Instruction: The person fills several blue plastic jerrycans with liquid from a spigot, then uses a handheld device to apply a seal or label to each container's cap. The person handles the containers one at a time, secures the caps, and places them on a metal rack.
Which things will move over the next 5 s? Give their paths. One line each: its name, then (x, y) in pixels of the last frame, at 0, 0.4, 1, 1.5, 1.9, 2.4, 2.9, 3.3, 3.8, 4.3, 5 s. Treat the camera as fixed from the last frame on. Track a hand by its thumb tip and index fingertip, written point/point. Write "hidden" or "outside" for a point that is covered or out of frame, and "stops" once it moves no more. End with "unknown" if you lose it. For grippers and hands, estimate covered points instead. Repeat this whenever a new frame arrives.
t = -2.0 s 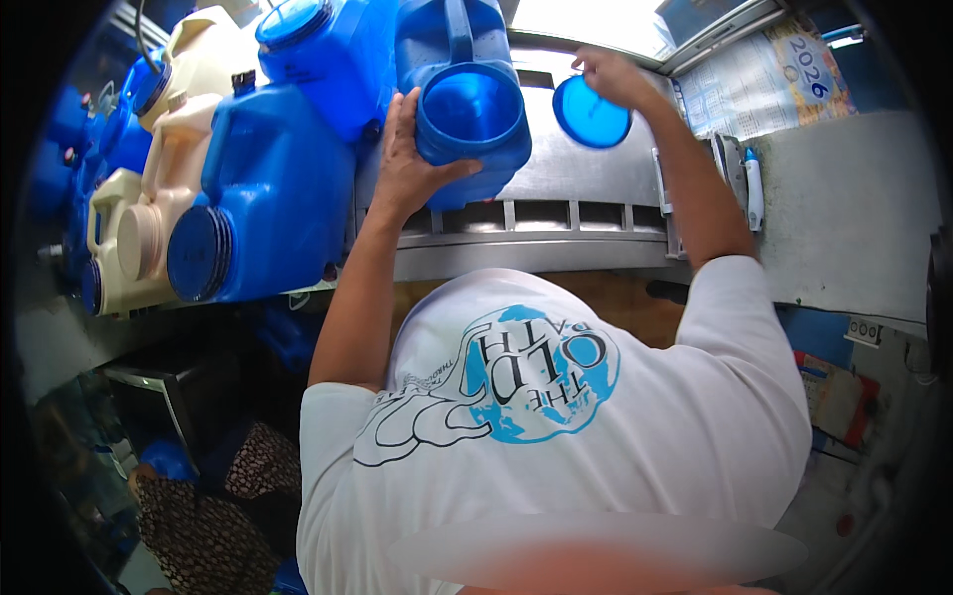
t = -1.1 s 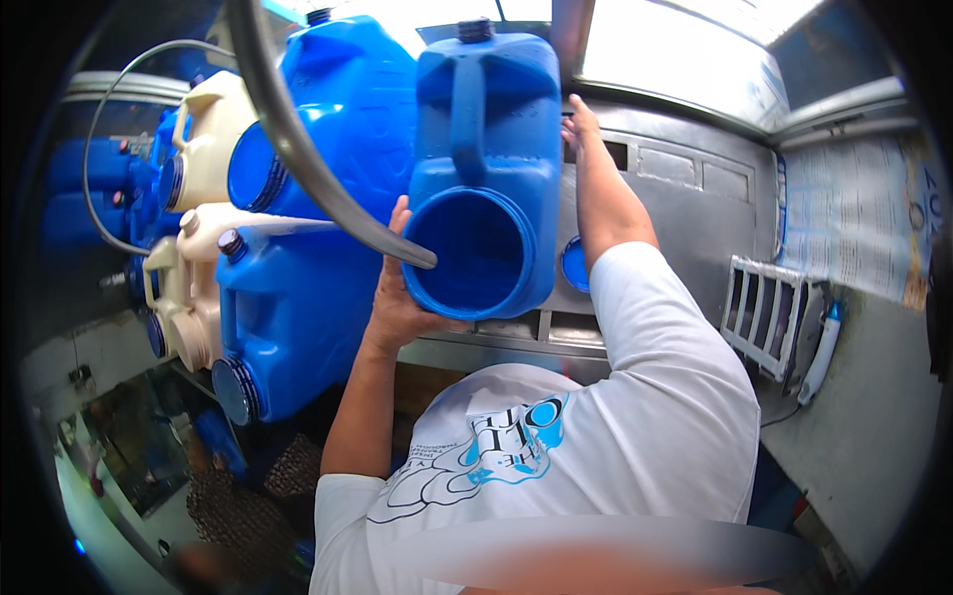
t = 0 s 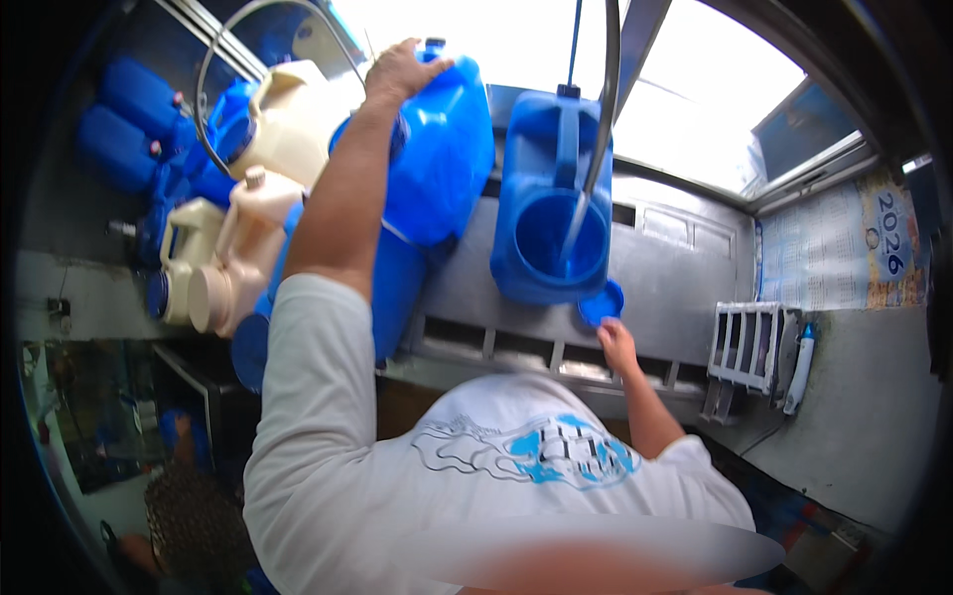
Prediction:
blue jerrycan with dark blue lid: (380, 297) (380, 297) (380, 297) (380, 297) (380, 297) (380, 297) (380, 297) (380, 297) (337, 293) (367, 324) (378, 326)
small dark screw cap: (313, 199) (313, 199) (313, 199) (313, 199) (313, 199) (313, 199) (313, 199) (313, 199) (313, 199) (313, 199) (448, 301)
left hand: (454, 63)/(416, 42) (458, 48)/(423, 45) (452, 46)/(421, 39) (449, 46)/(436, 53) (456, 49)/(432, 47) (459, 51)/(431, 46) (456, 52)/(439, 54) (454, 50)/(430, 47) (334, 191)/(304, 159) (348, 308)/(359, 256) (377, 314)/(394, 276)
right hand: (601, 329)/(603, 322) (609, 386)/(613, 380) (603, 366)/(609, 361) (604, 375)/(610, 371) (606, 380)/(612, 377) (605, 382)/(612, 379) (608, 384)/(611, 381) (608, 377)/(611, 374) (601, 376)/(604, 371) (423, 316)/(423, 277) (437, 336)/(420, 307)

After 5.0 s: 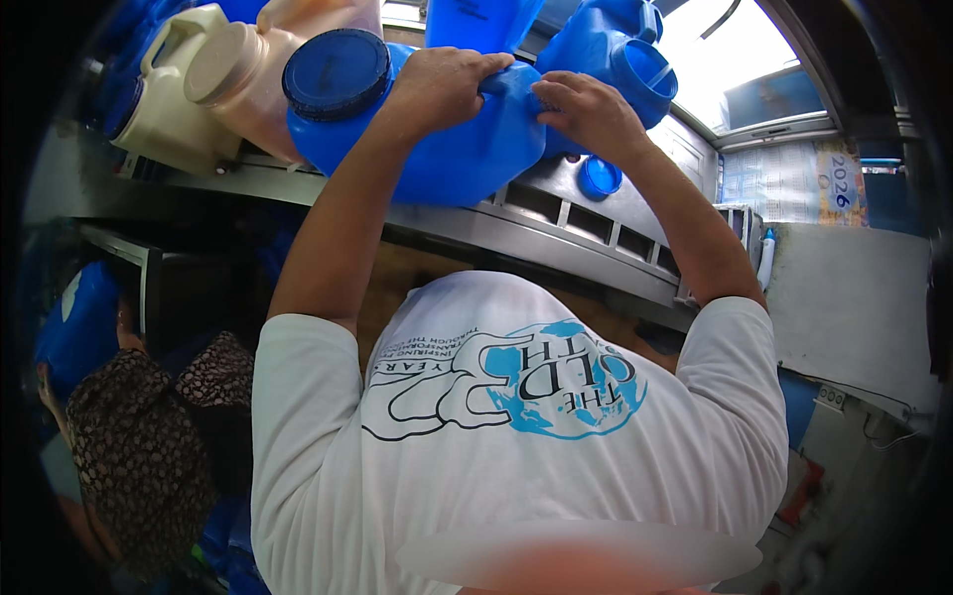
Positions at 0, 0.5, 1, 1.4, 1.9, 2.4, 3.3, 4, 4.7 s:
small dark screw cap: (542, 97) (561, 97) (557, 98) (562, 105) (561, 103) (563, 102) (563, 96) (562, 99) (556, 90)
left hand: (469, 91)/(507, 56) (478, 87)/(513, 56) (476, 86)/(513, 55) (480, 84)/(517, 61) (484, 89)/(523, 59) (489, 88)/(526, 58) (493, 89)/(526, 62) (496, 88)/(529, 59) (508, 105)/(524, 67)
right hand: (539, 116)/(535, 84) (550, 112)/(554, 83) (544, 98)/(555, 87) (543, 94)/(552, 85) (567, 132)/(580, 118) (565, 130)/(573, 113) (577, 120)/(583, 113) (583, 130)/(591, 114) (578, 131)/(584, 115)

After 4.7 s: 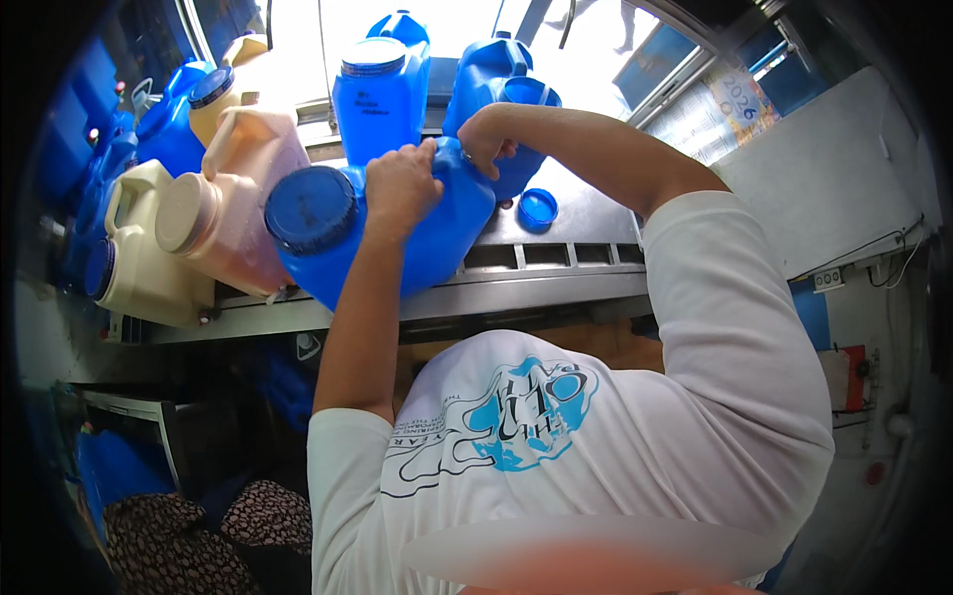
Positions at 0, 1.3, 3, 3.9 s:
blue jerrycan with dark blue lid: (390, 223) (375, 239) (377, 273) (394, 234)
small dark screw cap: (466, 152) (435, 143) (441, 161) (422, 114)
left hand: (433, 180)/(432, 143) (406, 188)/(411, 161) (269, 301)/(269, 258) (227, 240)/(167, 232)
right hand: (498, 178)/(498, 162) (434, 159)/(438, 144) (422, 164)/(430, 146) (392, 192)/(416, 137)

